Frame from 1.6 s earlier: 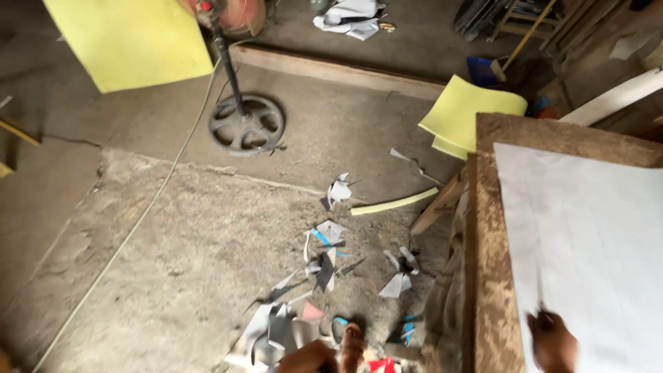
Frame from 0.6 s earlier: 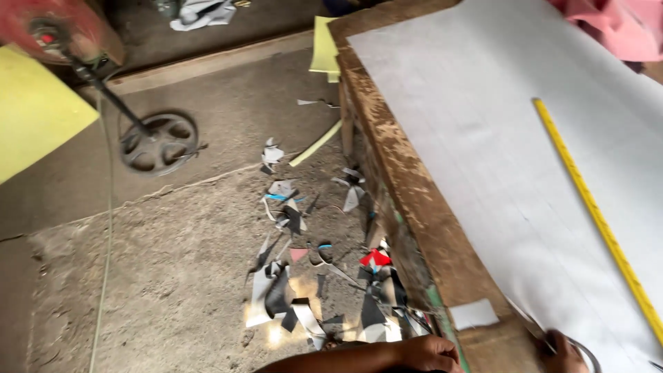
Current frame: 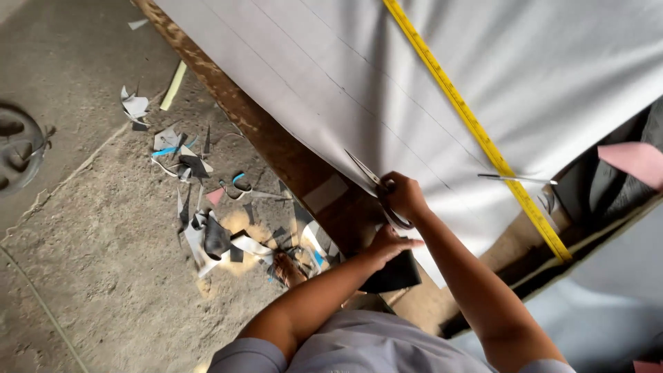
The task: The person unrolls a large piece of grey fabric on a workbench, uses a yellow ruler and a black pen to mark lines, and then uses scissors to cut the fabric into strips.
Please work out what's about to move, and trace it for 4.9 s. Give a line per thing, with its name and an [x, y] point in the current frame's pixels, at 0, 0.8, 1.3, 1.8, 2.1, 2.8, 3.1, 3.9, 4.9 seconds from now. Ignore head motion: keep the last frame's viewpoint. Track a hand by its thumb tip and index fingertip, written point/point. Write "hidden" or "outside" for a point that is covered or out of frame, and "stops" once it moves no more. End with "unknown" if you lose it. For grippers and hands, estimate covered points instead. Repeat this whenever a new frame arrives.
large scissors: [381, 189] [554, 280] [556, 275] [547, 269] [539, 264] [502, 254] [479, 235] [413, 190] [330, 117]
large grey fabric sheet: [456, 93] [445, 140] [449, 148] [456, 146] [455, 143] [469, 137] [468, 133] [437, 110] [417, 46]
folded black fabric strip: [394, 274] [429, 295] [435, 293] [429, 296] [423, 297] [417, 298] [414, 299] [346, 312] [197, 313]
grey and black fabric strip: hidden hidden hidden hidden hidden hidden hidden [387, 240] [255, 241]
left hand: [425, 242]/[405, 228] [456, 260]/[434, 254] [463, 259]/[433, 253] [454, 265]/[435, 262] [450, 266]/[429, 261] [447, 270]/[436, 267] [447, 271]/[435, 268] [379, 288]/[372, 279] [207, 350]/[212, 341]
right hand: [381, 187]/[380, 180] [535, 276]/[541, 294] [537, 269]/[542, 288] [526, 268]/[535, 281] [518, 268]/[527, 275] [483, 253]/[488, 260] [462, 239]/[469, 242] [392, 186]/[405, 196] [308, 114]/[327, 125]

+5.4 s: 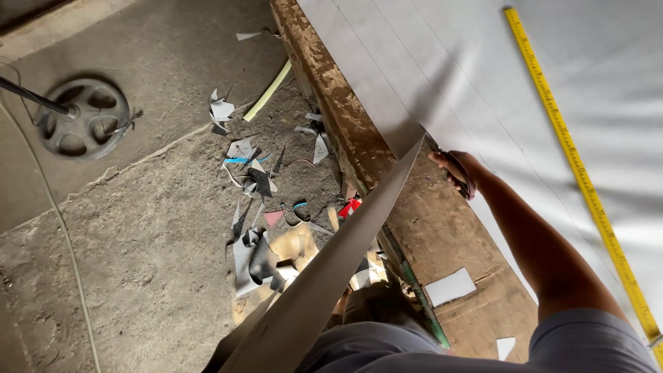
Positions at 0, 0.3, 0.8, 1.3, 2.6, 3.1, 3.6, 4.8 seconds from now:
large scissors: [448, 161] [428, 130] [436, 132] [418, 108] outside outside [340, 12] [547, 307]
large grey fabric sheet: [528, 124] [528, 124] [528, 124] [528, 124] [528, 124] [528, 124] [528, 124] [623, 200]
grey and black fabric strip: [355, 250] [329, 197] [300, 136] [370, 136] [256, 59] [216, 65] [150, 75] [437, 340]
right hand: [427, 153]/[439, 167] [411, 124]/[422, 140] [419, 125]/[427, 141] [400, 100]/[409, 117] outside outside [326, 3]/[338, 10] [550, 317]/[550, 304]

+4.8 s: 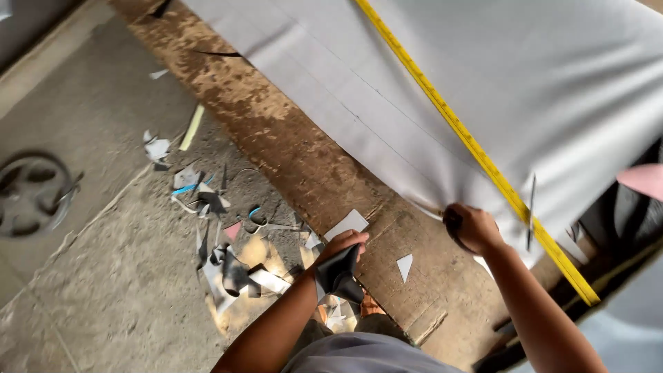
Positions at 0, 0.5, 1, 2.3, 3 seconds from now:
large scissors: [445, 218] [389, 259] [464, 234] [490, 331] [449, 296]
large grey fabric sheet: [466, 104] [445, 132] [427, 163] [436, 188] [435, 181]
grey and black fabric strip: [340, 274] [361, 323] [395, 326] [396, 344] [391, 352]
left hand: [366, 237]/[359, 245] [396, 294]/[389, 292] [418, 297]/[400, 292] [419, 326]/[407, 323] [429, 332]/[412, 332]
right hand: [449, 226]/[447, 214] [393, 262]/[391, 258] [467, 238]/[472, 230] [472, 332]/[482, 343] [432, 296]/[442, 305]

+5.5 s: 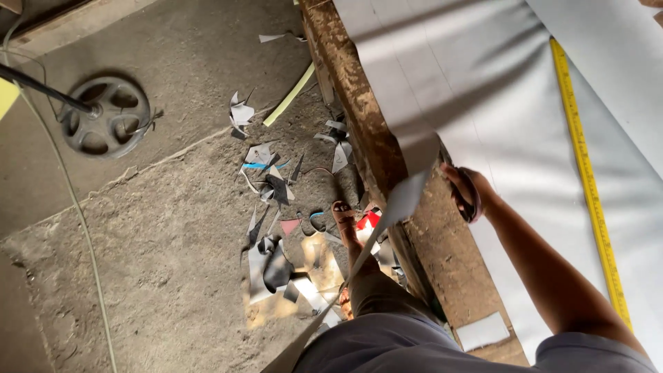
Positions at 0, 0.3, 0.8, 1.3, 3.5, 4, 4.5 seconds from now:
large scissors: [457, 182] [457, 186] [449, 162] [425, 101] [380, 22] [579, 355] outside
grey and black fabric strip: hidden [368, 196] [404, 194] [379, 156] hidden [351, 341] outside
right hand: [441, 165]/[447, 183] [445, 172]/[446, 187] [435, 149]/[439, 166] [409, 88]/[417, 110] [365, 14]/[373, 26] [559, 343]/[567, 349] outside

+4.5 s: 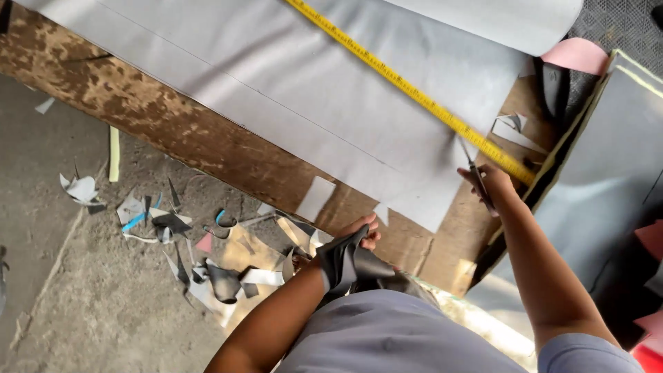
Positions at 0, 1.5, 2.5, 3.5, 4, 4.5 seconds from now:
large scissors: [478, 178] [493, 204] [422, 172] [306, 122] [250, 87] [225, 71]
large grey fabric sheet: [352, 93] [393, 107] [395, 76] [338, 35] stops
grey and black fabric strip: [350, 264] [433, 267] [427, 288] [231, 323] hidden hidden
grey and black fabric strip: hidden hidden [409, 201] [261, 242] hidden hidden
left hand: [374, 214]/[379, 228] [447, 221]/[439, 232] [443, 240]/[444, 246] [259, 342]/[258, 351] unknown
right hand: [459, 169]/[471, 175] [480, 209]/[488, 216] [404, 174]/[415, 179] [285, 123]/[308, 129] [222, 90]/[250, 97] [202, 73]/[227, 83]

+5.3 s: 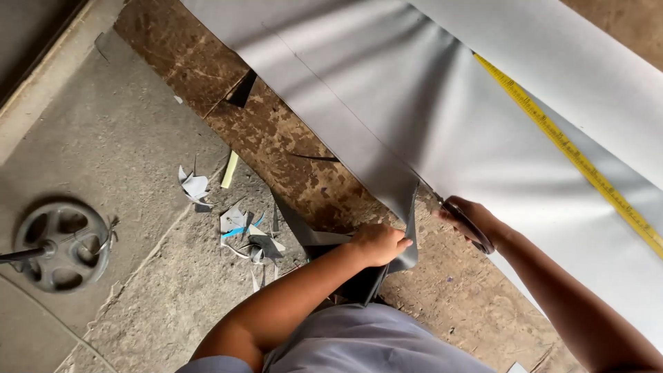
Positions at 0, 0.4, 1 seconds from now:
large scissors: [454, 213] [423, 179] [374, 127]
grey and black fabric strip: [394, 254] [381, 251] [327, 242]
left hand: [410, 245]/[397, 248] [374, 259]/[356, 264] [317, 298]/[290, 313]
right hand: [433, 214]/[440, 216] [400, 177]/[413, 185] [351, 122]/[370, 136]

